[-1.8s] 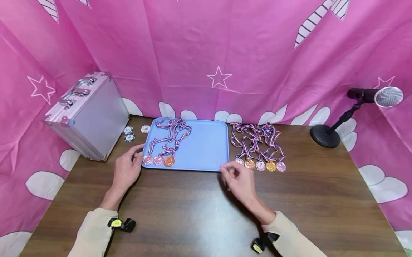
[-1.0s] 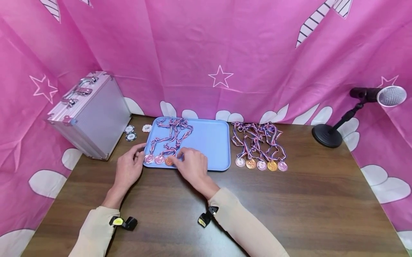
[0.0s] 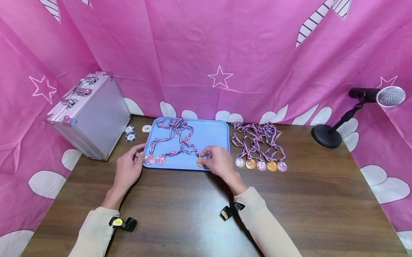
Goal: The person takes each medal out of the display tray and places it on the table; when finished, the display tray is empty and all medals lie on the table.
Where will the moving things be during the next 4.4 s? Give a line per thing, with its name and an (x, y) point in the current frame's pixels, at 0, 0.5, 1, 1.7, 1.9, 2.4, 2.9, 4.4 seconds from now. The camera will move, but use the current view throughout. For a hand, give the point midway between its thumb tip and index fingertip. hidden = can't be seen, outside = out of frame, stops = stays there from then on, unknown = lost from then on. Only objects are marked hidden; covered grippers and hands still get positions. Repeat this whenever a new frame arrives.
gold medal with striped ribbon: (201, 162) (203, 162) (205, 151) (235, 129) (241, 129) (272, 139) (310, 136) (291, 168)
right hand: (192, 158) (197, 160) (200, 147) (231, 126) (239, 125) (270, 134) (307, 129) (284, 164)

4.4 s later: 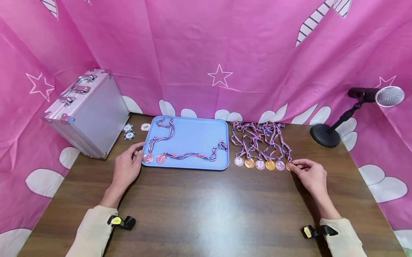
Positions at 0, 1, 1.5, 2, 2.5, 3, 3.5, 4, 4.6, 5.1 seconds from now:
silver medal with striped ribbon: (161, 158) (161, 158) (161, 158) (161, 158) (161, 158) (161, 159) (172, 160) (195, 161) (203, 160) (223, 152)
right hand: (283, 164) (272, 163) (234, 167) (195, 170) (171, 163) (159, 157) (165, 156) (186, 157) (194, 159) (216, 147)

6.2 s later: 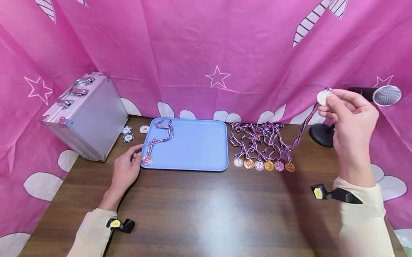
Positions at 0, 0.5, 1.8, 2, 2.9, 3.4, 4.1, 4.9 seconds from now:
silver medal with striped ribbon: (324, 98) (300, 147) (299, 169) stops
right hand: (317, 96) (294, 143) (294, 166) (290, 165) (219, 167) (180, 167) (150, 161) (151, 158)

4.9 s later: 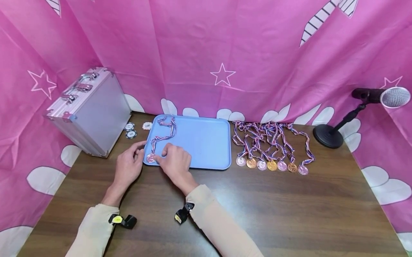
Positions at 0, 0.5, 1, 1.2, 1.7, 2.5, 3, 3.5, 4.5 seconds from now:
silver medal with striped ribbon: (151, 158) (181, 160) (198, 161) (199, 161) (203, 161) (242, 145) (320, 103) (322, 123) hidden
right hand: (154, 156) (177, 156) (194, 157) (192, 158) (196, 158) (236, 140) (314, 97) (317, 119) unknown

